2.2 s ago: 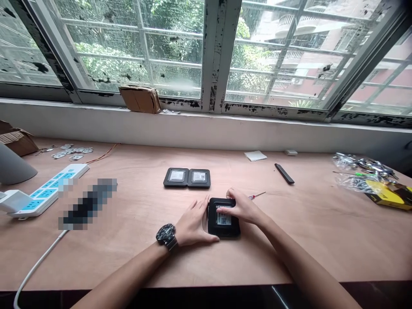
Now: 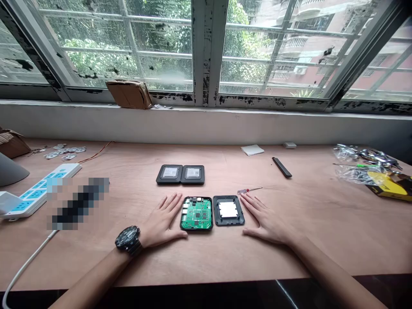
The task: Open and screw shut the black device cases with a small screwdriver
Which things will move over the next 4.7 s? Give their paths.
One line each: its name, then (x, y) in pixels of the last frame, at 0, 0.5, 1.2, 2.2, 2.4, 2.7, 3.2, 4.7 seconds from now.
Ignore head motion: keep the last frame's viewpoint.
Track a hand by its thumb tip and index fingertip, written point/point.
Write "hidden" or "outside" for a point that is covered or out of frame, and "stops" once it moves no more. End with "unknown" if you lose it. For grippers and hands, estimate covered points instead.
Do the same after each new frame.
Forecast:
black device case with green circuit board: (196, 214) (198, 213) (201, 216) (201, 216) (201, 216) (201, 216) (201, 216) (206, 214)
black case lid with white label: (228, 210) (232, 210) (235, 203) (199, 210) (199, 210) (199, 210) (199, 212) (205, 209)
left hand: (186, 235)/(187, 197) (185, 233)/(187, 193) (186, 221)/(192, 190) (176, 201)/(186, 194) (177, 200)/(186, 194) (176, 200)/(186, 193) (176, 200)/(185, 193) (197, 229)/(206, 224)
right hand: (245, 233)/(241, 197) (244, 226)/(241, 191) (229, 202)/(222, 180) (193, 233)/(185, 200) (193, 233)/(186, 200) (192, 233)/(187, 199) (194, 234)/(186, 200) (215, 231)/(210, 199)

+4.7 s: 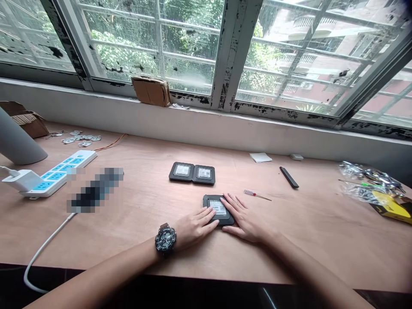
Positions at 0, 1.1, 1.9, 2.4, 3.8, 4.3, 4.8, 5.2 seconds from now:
black device case with green circuit board: (218, 214) (222, 216) (223, 213) (223, 214) (226, 218) (226, 216) (219, 213) (170, 203)
black case lid with white label: (218, 209) (223, 212) (224, 209) (223, 209) (226, 213) (227, 213) (219, 210) (170, 200)
small red-handled screwdriver: (257, 195) (251, 192) (239, 190) (234, 192) (224, 190) (255, 178) (246, 183) (246, 185)
left hand: (209, 227)/(218, 223) (200, 213)/(211, 214) (208, 224)/(212, 200) (208, 224)/(212, 198) (194, 198)/(195, 194) (200, 225)/(220, 211) (228, 239)/(237, 212) (179, 214)/(183, 194)
right hand: (225, 231)/(222, 199) (251, 193)/(248, 190) (243, 186)/(236, 181) (233, 189)/(231, 186) (226, 185)/(229, 186) (249, 179)/(253, 183) (240, 184)/(242, 185) (240, 185)/(242, 186)

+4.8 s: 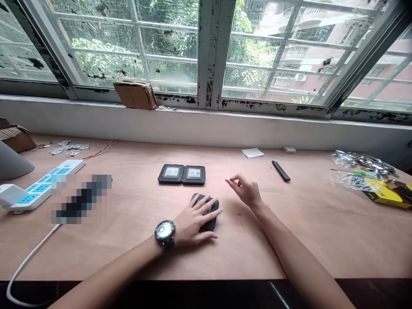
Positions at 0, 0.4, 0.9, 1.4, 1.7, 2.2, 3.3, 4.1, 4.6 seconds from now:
black device case with green circuit board: (204, 213) (155, 206) (148, 175) (157, 172) (161, 170) stops
black case lid with white label: (204, 210) (155, 204) (148, 172) (157, 170) (161, 168) stops
black device case with green circuit board: (194, 176) (194, 176) (194, 176) (200, 175) (203, 175) (207, 175) (211, 186) (209, 208) (208, 209)
black case lid with white label: (194, 173) (194, 173) (194, 173) (200, 173) (203, 172) (207, 172) (211, 184) (209, 205) (208, 207)
black device case with white label: (171, 173) (171, 173) (171, 173) (178, 172) (181, 171) (185, 172) stops
small red-handled screwdriver: (234, 180) (234, 182) (232, 184) (230, 185) (230, 186) (230, 186) (239, 179) (235, 181) (229, 189)
left hand: (216, 238)/(225, 211) (168, 216)/(172, 197) (160, 189)/(160, 165) (169, 184)/(170, 168) (173, 182)/(175, 167) (176, 183)/(178, 168) (207, 200)/(209, 183) (201, 227)/(207, 207) (203, 220)/(205, 196)

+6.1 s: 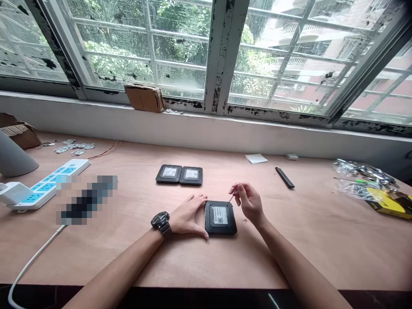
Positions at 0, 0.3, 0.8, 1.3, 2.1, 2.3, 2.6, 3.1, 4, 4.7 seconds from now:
black device case with green circuit board: (220, 219) (228, 225) (227, 224) (227, 225) (225, 224) (221, 222) (221, 221) (217, 222) (203, 217) (204, 211)
black case lid with white label: (220, 215) (228, 222) (227, 221) (227, 221) (226, 220) (222, 217) (222, 216) (223, 216) (236, 212) (233, 211)
small red-handled screwdriver: (234, 195) (226, 200) (221, 199) (243, 187) (246, 197) stops
left hand: (209, 241)/(212, 200) (215, 247)/(218, 205) (215, 247)/(218, 203) (214, 247)/(218, 204) (219, 245)/(220, 203) (215, 241)/(216, 199) (214, 241)/(213, 197) (216, 242)/(219, 200) (196, 241)/(194, 197) (189, 231)/(191, 198)
right hand: (240, 186)/(234, 189) (235, 193)/(230, 196) (227, 191)/(217, 187) (247, 182)/(243, 177) (229, 214)/(232, 208) (217, 214)/(229, 205) (214, 210)/(227, 205) (219, 210)/(229, 204) (252, 215)/(248, 218) (253, 229)/(249, 202)

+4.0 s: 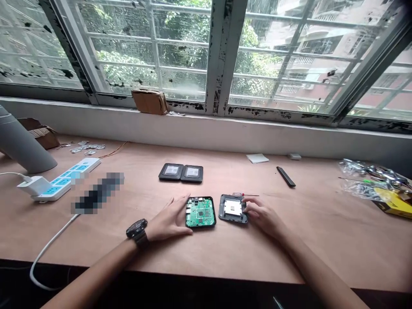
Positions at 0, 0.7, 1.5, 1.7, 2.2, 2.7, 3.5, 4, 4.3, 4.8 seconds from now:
black device case with green circuit board: (200, 212) (202, 207) (202, 209) (209, 210) (212, 211) (210, 210) (208, 209) (204, 209) (200, 209) (182, 211)
black case lid with white label: (233, 209) (230, 208) (231, 210) (238, 215) (244, 216) (245, 225) (254, 216) (240, 216) (240, 212) (228, 197)
left hand: (193, 233)/(192, 193) (187, 225)/(190, 194) (190, 222)/(198, 191) (196, 224)/(204, 194) (202, 228)/(207, 195) (201, 228)/(207, 194) (201, 228)/(207, 195) (201, 228)/(207, 195) (201, 229)/(207, 195) (193, 216)/(197, 192)
right hand: (249, 211)/(244, 214) (249, 225)/(246, 199) (241, 227)/(238, 195) (247, 233)/(245, 198) (243, 227)/(243, 197) (252, 246)/(248, 205) (261, 236)/(256, 191) (246, 233)/(235, 190) (242, 228)/(239, 188) (219, 205)/(223, 177)

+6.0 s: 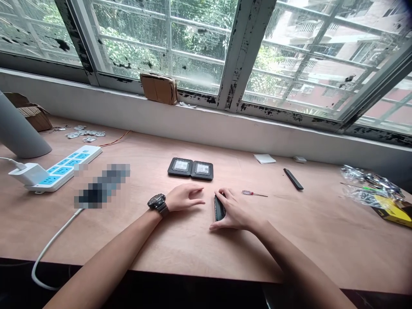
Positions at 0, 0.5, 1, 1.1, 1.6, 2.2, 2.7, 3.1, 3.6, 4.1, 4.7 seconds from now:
black device case with green circuit board: (219, 214) (219, 214) (219, 214) (219, 214) (246, 207) (244, 206) (242, 206) (241, 205) (244, 210) (250, 215) (253, 216)
black case lid with white label: (223, 207) (224, 208) (230, 207) (230, 207) (231, 208) (230, 207) (230, 207) (230, 207) (230, 208) (234, 210) (235, 211)
left hand: (206, 204)/(206, 191) (206, 203)/(206, 192) (212, 210)/(213, 189) (218, 225)/(218, 187) (224, 231)/(223, 190) (223, 230)/(222, 190) (222, 232)/(226, 199) (216, 225)/(230, 224) (216, 225)/(227, 223) (222, 229)/(223, 196) (221, 222)/(222, 195)
right hand: (213, 233)/(213, 195) (212, 234)/(212, 194) (244, 237)/(242, 194) (244, 234)/(242, 193) (237, 227)/(235, 194) (237, 226)/(234, 196) (238, 230)/(234, 198) (237, 237)/(232, 202) (241, 223)/(234, 203) (252, 185)/(249, 184) (256, 189)/(253, 184)

